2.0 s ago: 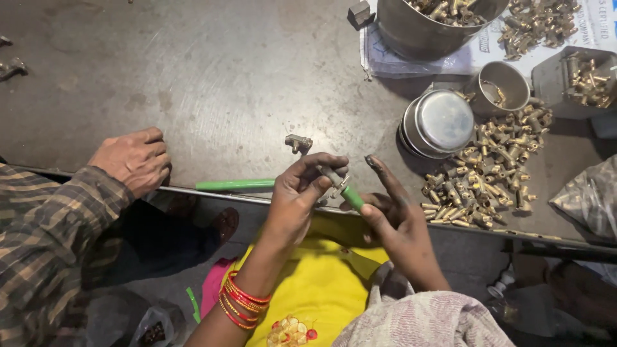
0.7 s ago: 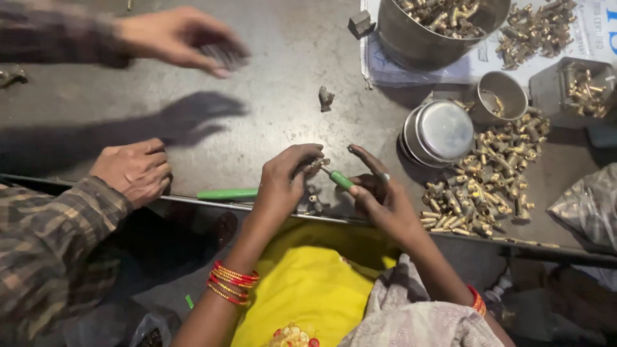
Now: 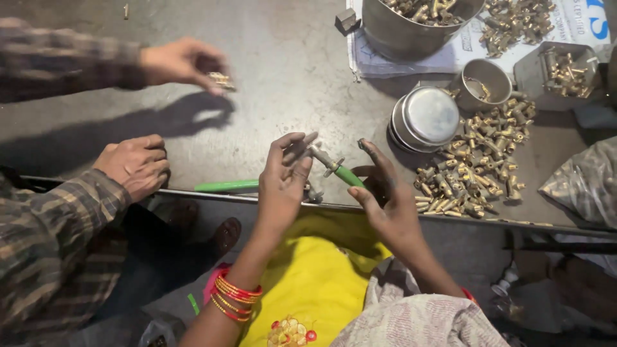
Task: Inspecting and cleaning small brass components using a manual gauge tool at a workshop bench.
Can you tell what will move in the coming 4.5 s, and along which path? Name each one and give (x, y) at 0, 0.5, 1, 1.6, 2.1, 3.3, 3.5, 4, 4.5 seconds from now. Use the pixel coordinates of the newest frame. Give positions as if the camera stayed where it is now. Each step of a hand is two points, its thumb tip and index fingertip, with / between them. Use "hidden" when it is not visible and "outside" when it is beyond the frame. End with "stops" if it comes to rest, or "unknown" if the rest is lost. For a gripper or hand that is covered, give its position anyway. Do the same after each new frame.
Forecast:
green-handled gauge tool: (349, 177) (351, 185) (369, 187) (357, 199) (331, 212) (347, 242) (349, 237) (351, 214) (339, 219)
small brass valve body: (324, 159) (330, 163) (314, 196) (322, 189) hidden (337, 204) (337, 202) (325, 192) (306, 173)
left hand: (309, 160)/(305, 137) (330, 164)/(331, 147) (317, 198)/(319, 185) (345, 188)/(341, 167) (338, 180)/(349, 175) (361, 201)/(362, 206) (361, 200)/(362, 204) (350, 185)/(340, 184) (292, 148)/(310, 148)
right hand: (350, 192)/(364, 143) (355, 196)/(366, 152) (372, 201)/(390, 159) (359, 204)/(380, 158) (360, 212)/(369, 155) (346, 191)/(341, 159) (359, 186)/(350, 151) (361, 212)/(373, 172) (349, 221)/(359, 174)

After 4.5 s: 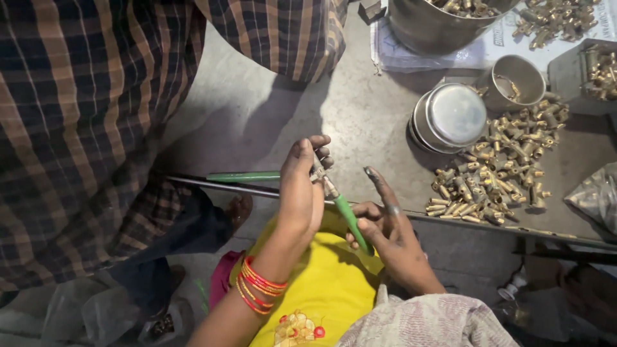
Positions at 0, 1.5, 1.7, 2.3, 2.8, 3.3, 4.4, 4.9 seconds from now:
green-handled gauge tool: (349, 218) (372, 211) (367, 199) (375, 212) (371, 196) (386, 185) (375, 166) (378, 168)
small brass valve body: (317, 169) (318, 154) (326, 160) (323, 152) (346, 169) (363, 174) (204, 94) (204, 94)
left hand: (304, 142)/(323, 142) (317, 153)/(319, 131) (328, 158)/(330, 137) (321, 149)/(323, 131) (344, 166)/(350, 150) (291, 146)/(296, 134) (299, 150)/(297, 134) (325, 150)/(323, 134)
right hand: (359, 221)/(372, 172) (383, 209)/(386, 165) (377, 212)/(393, 162) (389, 211)/(361, 217) (377, 209)/(402, 159) (393, 194)/(395, 146) (383, 181)/(392, 135) (388, 183)/(401, 143)

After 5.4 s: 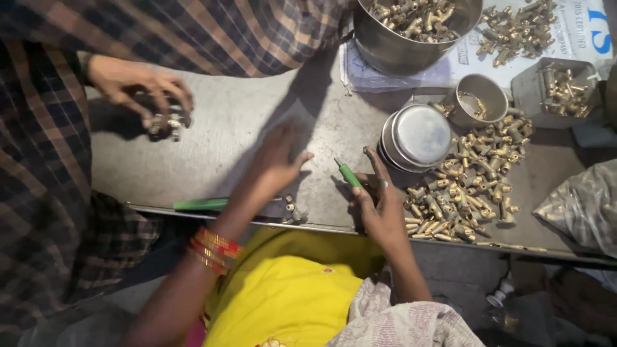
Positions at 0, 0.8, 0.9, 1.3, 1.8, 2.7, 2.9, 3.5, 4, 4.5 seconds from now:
left hand: (308, 149)/(294, 118) (299, 105)/(279, 81) (299, 105)/(279, 80) (300, 106)/(280, 82) (303, 105)/(282, 82) (303, 104)/(283, 83) (304, 105)/(284, 83) (303, 106)/(285, 85) (302, 105)/(285, 85) (282, 50)/(264, 42)
right hand: (357, 189)/(371, 149) (361, 182)/(376, 142) (362, 182)/(375, 142) (364, 183)/(375, 144) (363, 183)/(373, 143) (357, 187)/(364, 145) (358, 187)/(366, 147) (357, 185)/(363, 145) stops

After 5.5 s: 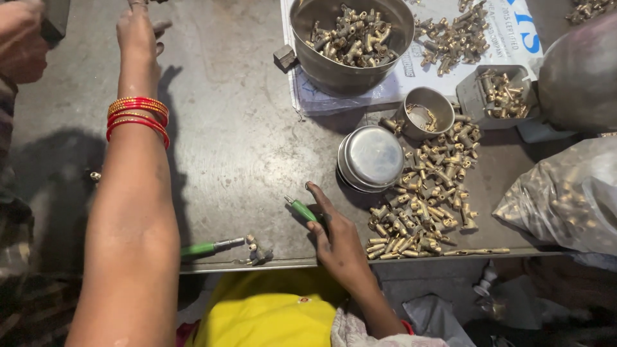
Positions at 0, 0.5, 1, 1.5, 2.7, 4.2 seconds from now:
left hand: outside/(150, 5) outside/(144, 2) outside (192, 57)/(187, 47) (226, 104)/(212, 91) (224, 106)/(212, 101)

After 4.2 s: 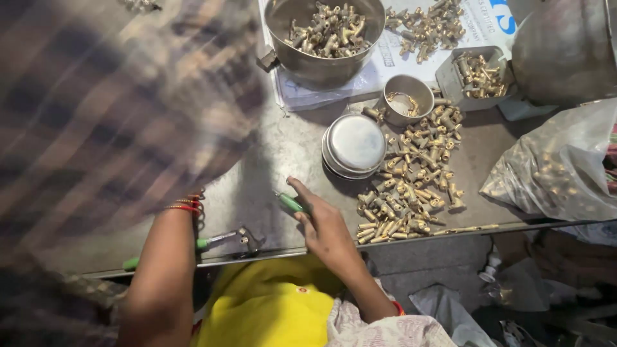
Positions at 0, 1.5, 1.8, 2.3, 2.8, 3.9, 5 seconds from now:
left hand: (207, 111)/(196, 107) (175, 94)/(160, 86) (177, 90)/(158, 81) (181, 80)/(153, 70) (182, 77)/(157, 67) (191, 88)/(167, 80) (191, 89)/(172, 80)

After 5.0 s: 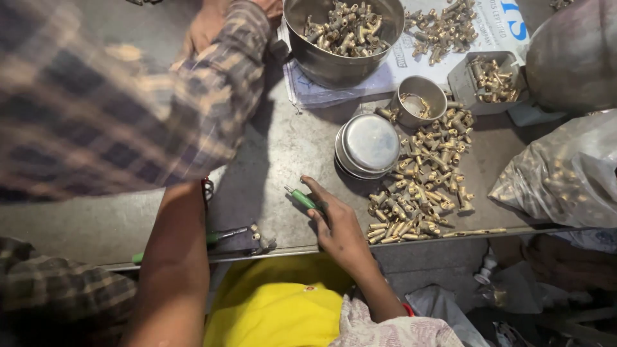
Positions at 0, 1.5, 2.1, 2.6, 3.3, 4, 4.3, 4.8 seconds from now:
green-handled gauge tool: (303, 200) (301, 199) (300, 206) (301, 206) (300, 207) (298, 205) (298, 206) (285, 197)
right hand: (312, 212)/(304, 174) (312, 212)/(304, 177) (308, 219)/(301, 182) (310, 217)/(301, 181) (309, 218)/(301, 182) (307, 218)/(299, 182) (307, 217)/(299, 182) (299, 208)/(289, 171)

